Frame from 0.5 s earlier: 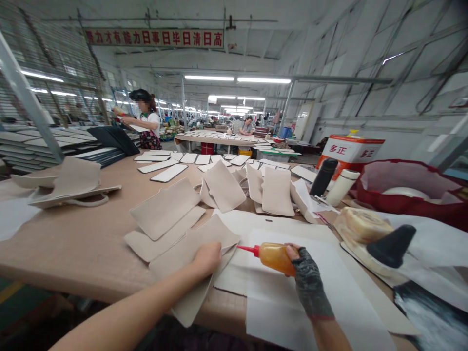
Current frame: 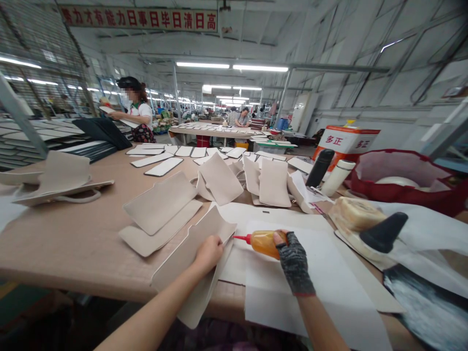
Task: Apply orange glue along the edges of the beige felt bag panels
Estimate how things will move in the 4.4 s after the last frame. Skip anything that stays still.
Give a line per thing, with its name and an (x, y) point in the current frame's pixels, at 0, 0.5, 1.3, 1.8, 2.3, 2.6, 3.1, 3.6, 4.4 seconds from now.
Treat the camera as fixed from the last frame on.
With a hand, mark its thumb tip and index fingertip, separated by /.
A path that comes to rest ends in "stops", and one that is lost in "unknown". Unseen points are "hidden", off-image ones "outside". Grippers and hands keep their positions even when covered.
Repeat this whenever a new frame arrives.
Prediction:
orange glue bottle with red nozzle: (265, 243) (265, 239) (265, 239) (265, 243) (263, 256) (260, 268) (255, 287) (251, 299) (283, 244)
right hand: (275, 234)/(277, 234) (274, 231)/(276, 230) (274, 229)/(276, 230) (275, 231)/(275, 236) (274, 243)/(273, 246) (272, 253)/(270, 256) (266, 268)/(265, 269) (261, 278)/(260, 281) (291, 245)/(280, 242)

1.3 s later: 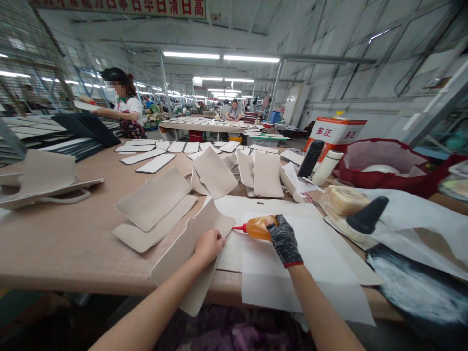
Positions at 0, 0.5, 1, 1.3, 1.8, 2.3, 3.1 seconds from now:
orange glue bottle with red nozzle: (260, 228) (259, 232) (257, 244) (256, 255) (251, 273) (247, 284) (276, 232)
right hand: (268, 218)/(269, 219) (269, 220)/(269, 225) (268, 232)/(267, 235) (266, 241)/(265, 244) (261, 255)/(260, 256) (256, 264)/(256, 267) (283, 232)/(273, 230)

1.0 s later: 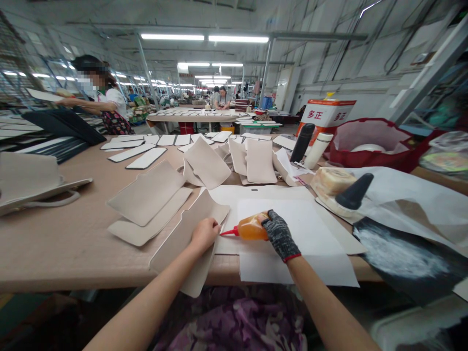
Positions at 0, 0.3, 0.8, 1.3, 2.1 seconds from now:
orange glue bottle with red nozzle: (252, 228) (250, 238) (246, 254) (243, 265) (269, 215)
right hand: (260, 216)/(261, 218) (259, 224)/(258, 227) (255, 237)/(254, 239) (250, 246)/(250, 249) (276, 215)/(266, 214)

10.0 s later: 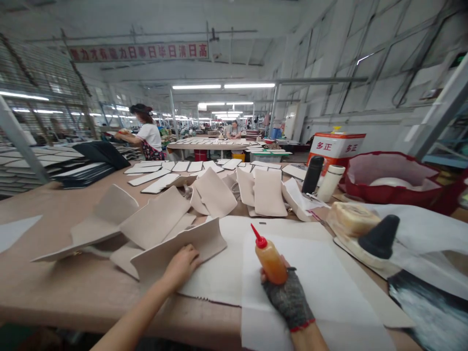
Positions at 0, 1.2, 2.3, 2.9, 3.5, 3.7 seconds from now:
orange glue bottle with red nozzle: (271, 260) (259, 259) (254, 248) (253, 266) (248, 288) (245, 297)
beige felt bag panel: (179, 253) (185, 275) (186, 272) stops
left hand: (202, 260)/(201, 261) (215, 258)/(219, 260) (218, 259)/(221, 262) stops
right hand: (278, 257)/(274, 258) (268, 248)/(270, 248) (262, 237)/(265, 240) (262, 251)/(263, 255) (258, 272)/(259, 276) (255, 278)/(256, 281)

